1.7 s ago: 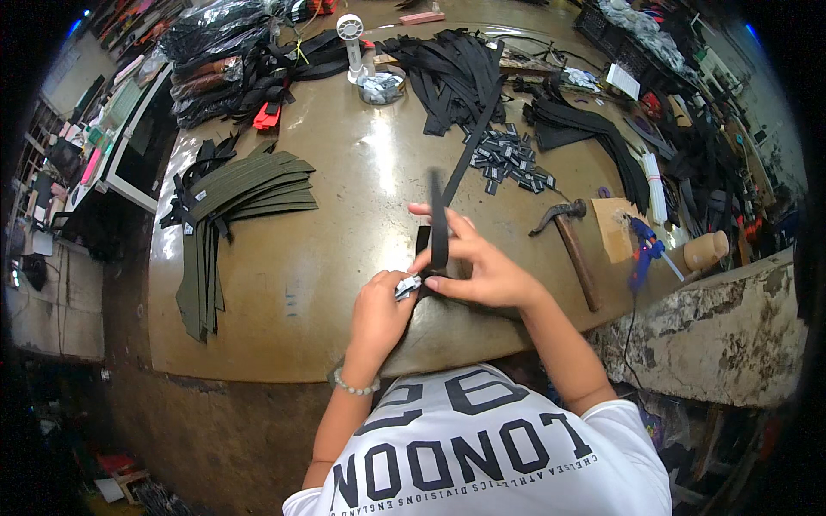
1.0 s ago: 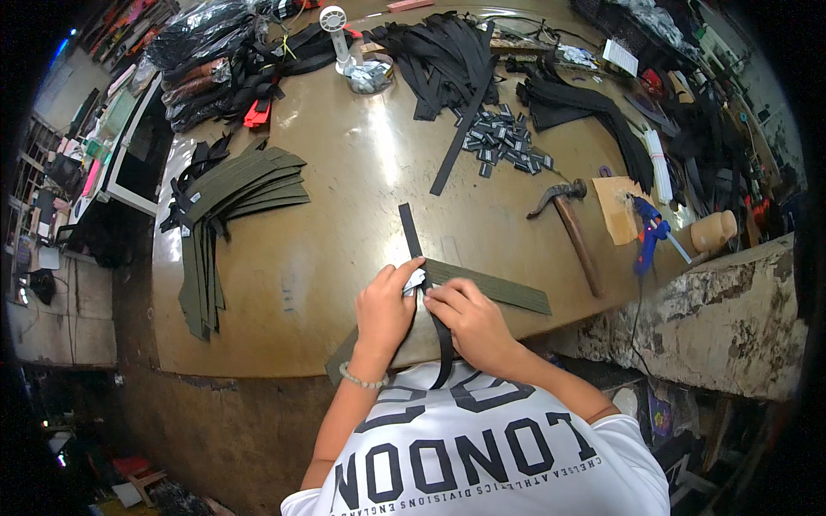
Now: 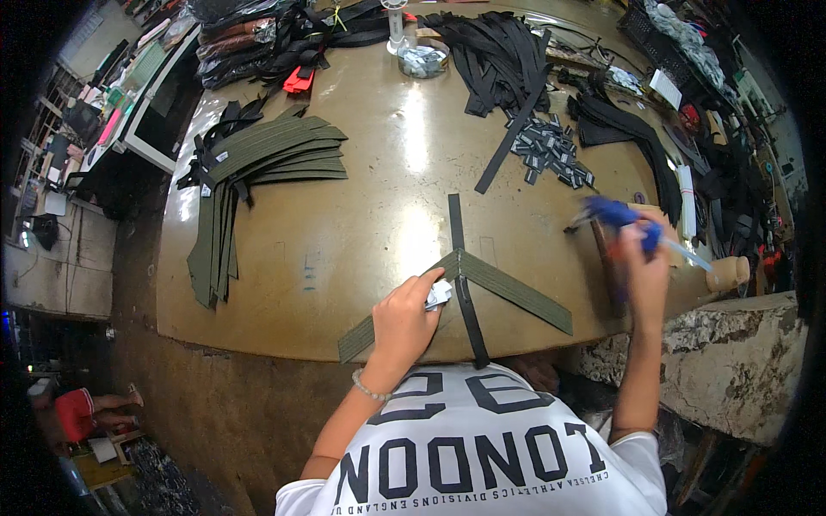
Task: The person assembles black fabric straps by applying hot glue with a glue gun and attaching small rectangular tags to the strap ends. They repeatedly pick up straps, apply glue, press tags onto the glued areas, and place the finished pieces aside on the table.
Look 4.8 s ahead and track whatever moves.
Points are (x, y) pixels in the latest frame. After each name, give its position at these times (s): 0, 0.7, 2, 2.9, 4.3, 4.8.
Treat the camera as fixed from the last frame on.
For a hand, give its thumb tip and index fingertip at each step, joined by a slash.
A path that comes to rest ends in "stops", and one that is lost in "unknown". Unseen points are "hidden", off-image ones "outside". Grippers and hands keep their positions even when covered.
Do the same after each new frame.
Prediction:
olive green V-shaped strap: (461, 263) (459, 261) (485, 257) stops
narrow black strip: (462, 281) (463, 282) (478, 271) stops
blue hot glue gun: (626, 222) (514, 241) (668, 260) stops
bunch of white labels: (439, 294) (439, 292) (434, 287) (441, 289) (439, 261) (433, 253)
white printed label: hidden hidden hidden (498, 289) (471, 263) (471, 261)
left hand: (438, 296)/(440, 272) (437, 294)/(442, 269) (449, 262)/(446, 229) (476, 284)/(478, 291) (459, 262)/(438, 269) (456, 258)/(432, 260)
right hand: (623, 236)/(631, 223) (507, 251)/(518, 226) (470, 300)/(465, 287) (505, 290)/(496, 275) (468, 265)/(476, 276) (465, 264)/(476, 276)

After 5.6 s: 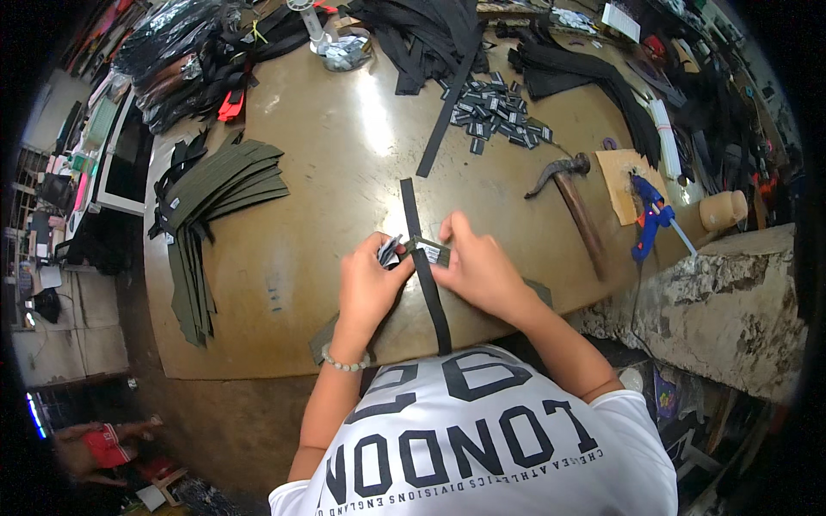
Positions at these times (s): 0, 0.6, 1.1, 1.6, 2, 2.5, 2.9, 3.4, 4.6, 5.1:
olive green V-shaped strap: (418, 246) (439, 257) (412, 267) (421, 268) (419, 269) (323, 159) (177, 206) (175, 198) stops
narrow black strip: (423, 271) (413, 206) (413, 196) (413, 192) (416, 194) (356, 129) hidden hidden hidden hidden
narrow black strip: (448, 110) (448, 110) (448, 110) (448, 110) (448, 110) (448, 110) (448, 110) (453, 96) (385, 226) (385, 230)
blue hot glue gun: (652, 210) (652, 210) (652, 210) (652, 210) (652, 210) (652, 210) (652, 210) (652, 210) (652, 210) (652, 192)
claw hammer with wooden handle: (576, 208) (576, 208) (506, 248) (485, 246) (585, 213) (575, 212) (567, 210) (578, 212) (580, 221) (580, 221)
bunch of white labels: (390, 252) (422, 263) (367, 261) (401, 263) (388, 272) (261, 192) (161, 248) (415, 169) (415, 362) (411, 367)
white printed label: (432, 254) (426, 262) (426, 262) (423, 269) (423, 272) (321, 166) hidden hidden hidden hidden
left hand: (410, 260)/(395, 255) (420, 273)/(420, 239) (377, 254)/(379, 243) (428, 269)/(395, 253) (394, 281)/(386, 262) (263, 207)/(267, 194) (170, 226)/(167, 231) (414, 183)/(400, 178) (425, 351)/(420, 334) (427, 359)/(422, 343)
right hand: (433, 263)/(440, 244) (432, 180)/(428, 171) (494, 269)/(511, 267) (492, 252)/(504, 258) (583, 216)/(594, 224) (573, 218)/(591, 223) (567, 222)/(584, 232) (549, 224)/(564, 208) (419, 168)/(423, 142) (653, 207)/(668, 201)

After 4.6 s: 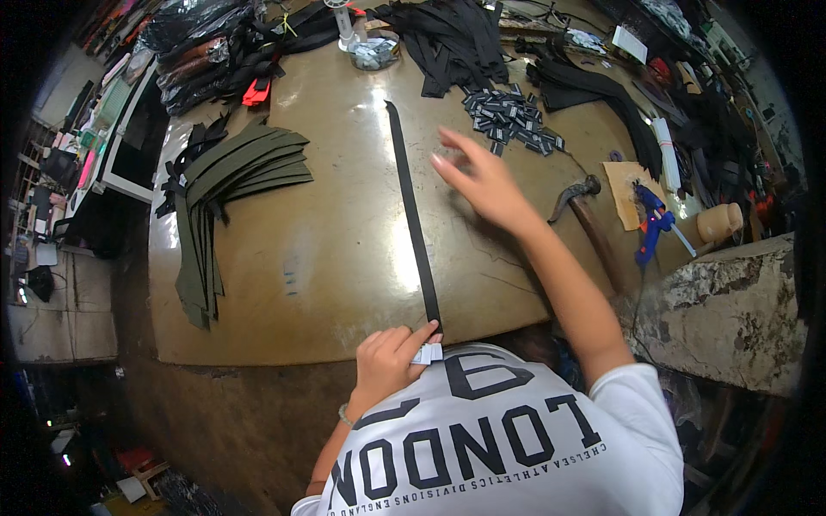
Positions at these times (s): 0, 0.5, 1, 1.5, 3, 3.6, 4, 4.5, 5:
black V-shaped strap: hidden hidden hidden hidden hidden (619, 100) outside (422, 238) (420, 245)
blue hot glue gun: (654, 215) (653, 203) (478, 227) (467, 217) (657, 217) (656, 207) (654, 188) stops
bunch of white labels: (427, 353) (423, 359) (429, 361) (429, 361) (410, 366) (418, 365) (425, 361) (427, 360) (423, 355)
left hand: (437, 343)/(434, 325) (439, 351)/(435, 335) (437, 352)/(439, 333) (438, 352)/(439, 333) (422, 354)/(420, 339) (430, 354)/(429, 339) (434, 356)/(433, 337) (435, 359)/(436, 333) (429, 354)/(431, 331)
right hand: (443, 164)/(446, 142) (654, 217)/(667, 213) (487, 247)/(497, 198) (469, 235)/(478, 193) (649, 251)/(654, 259) (616, 104)/(627, 107) (616, 23)/(609, 5) (433, 248)/(431, 229) (434, 263)/(422, 240)

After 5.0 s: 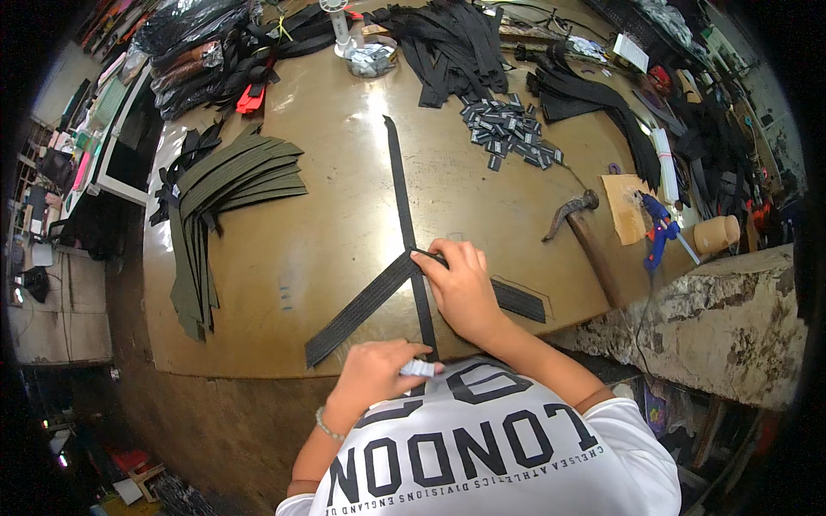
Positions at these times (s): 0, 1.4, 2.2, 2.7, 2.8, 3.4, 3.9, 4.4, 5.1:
narrow black strip: (407, 230) (406, 250) (406, 250) (406, 250) (406, 250) (406, 250) (414, 260) (417, 254) (413, 237)
black V-shaped strap: (416, 259) (417, 260) (414, 260) (420, 273) (423, 275) stops
blue hot glue gun: (659, 223) (445, 233) (663, 221) (663, 233) stops
bunch of white labels: (418, 369) (401, 288) (397, 292) (402, 304) (406, 307) (408, 311) (432, 365) (407, 306) (406, 289)
small black tag: hidden hidden hidden (500, 156) (502, 161) (433, 282) stops
left hand: (424, 368)/(426, 346) (403, 288)/(399, 260) (398, 290)/(395, 261) (405, 299)/(399, 277) (407, 302)/(401, 280) (411, 306)/(406, 283) (424, 368)/(437, 336) (415, 307)/(412, 294) (424, 291)/(404, 288)
right hand: (430, 277)/(418, 255) (454, 246)/(469, 204) (660, 220)/(667, 227) (487, 157)/(506, 162) (495, 162)/(507, 164) (438, 285)/(436, 276) (432, 281)/(433, 271) (434, 284)/(433, 272) (418, 253)/(425, 245)

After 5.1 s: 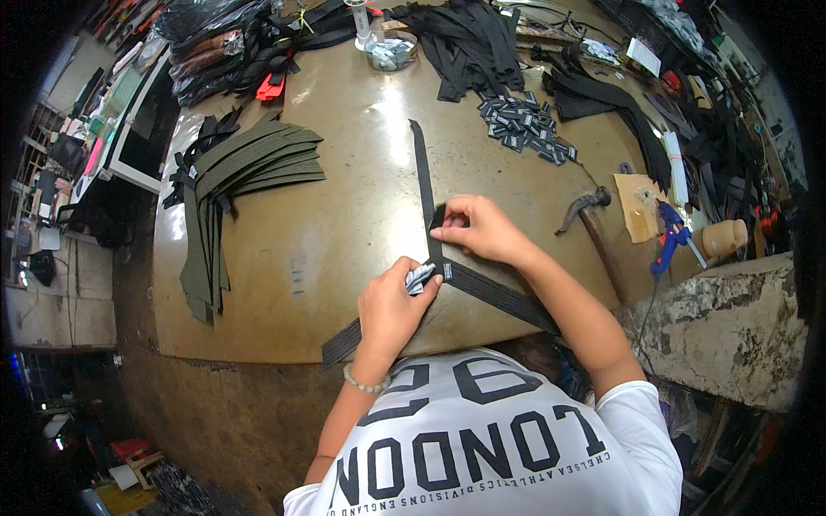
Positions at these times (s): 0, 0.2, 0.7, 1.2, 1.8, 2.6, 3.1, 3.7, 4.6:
narrow black strip: (431, 222) (429, 217) (425, 195) (422, 188) (448, 176) (478, 211) (448, 274) (452, 278) (458, 270)
black V-shaped strap: (438, 268) (438, 267) (439, 268) (433, 269) (446, 234) (476, 277) (456, 258) (466, 261) (467, 256)
claw hammer with wooden handle: (598, 233) (598, 233) (591, 234) (461, 285) (606, 231) stops
bunch of white labels: (419, 277) (422, 281) (427, 281) (404, 297) (406, 268) (438, 268) (429, 266) (440, 280) (448, 273)
left hand: (438, 280)/(418, 277) (439, 280)/(432, 259) (427, 288)/(419, 255) (402, 304)/(402, 278) (432, 271)/(423, 254) (441, 277)/(431, 264) (429, 272)/(432, 250) (431, 276)/(446, 248) (437, 275)/(446, 236)
right hand: (433, 243)/(440, 235) (430, 233)/(438, 223) (583, 238)/(594, 238) (468, 302)/(484, 297) (516, 221)/(492, 225) (460, 256)/(445, 231) (454, 265)/(443, 242) (465, 301)/(452, 291) (520, 296)/(506, 272)

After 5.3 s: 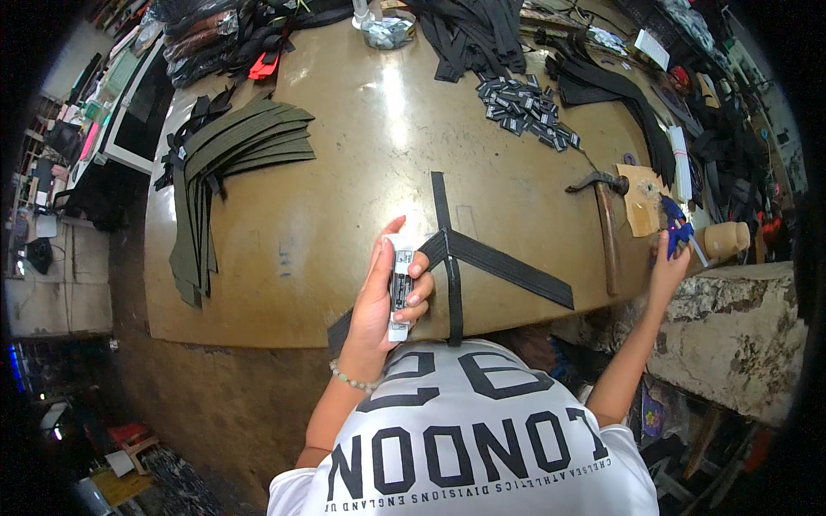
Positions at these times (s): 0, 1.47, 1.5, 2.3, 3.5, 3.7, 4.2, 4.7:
bunch of white labels: (401, 286) (383, 277) (382, 278) (403, 277) (315, 256) (413, 269) (412, 274) (410, 279)
white printed label: hidden hidden hidden (447, 256) (493, 279) (459, 276) (457, 265) (455, 268)
left hand: (384, 246)/(398, 220) (400, 254)/(400, 228) (388, 247)/(391, 220) (388, 237)/(384, 203) (334, 247)/(339, 231) (446, 271)/(443, 252) (444, 266)/(445, 258) (443, 270)/(439, 263)
right hand: (669, 232)/(681, 234) (651, 217)/(655, 216) (664, 217)/(667, 223) (448, 269)/(443, 265) (502, 280)/(492, 279) (461, 271)/(447, 271) (462, 272)/(454, 257) (464, 266)/(456, 262)

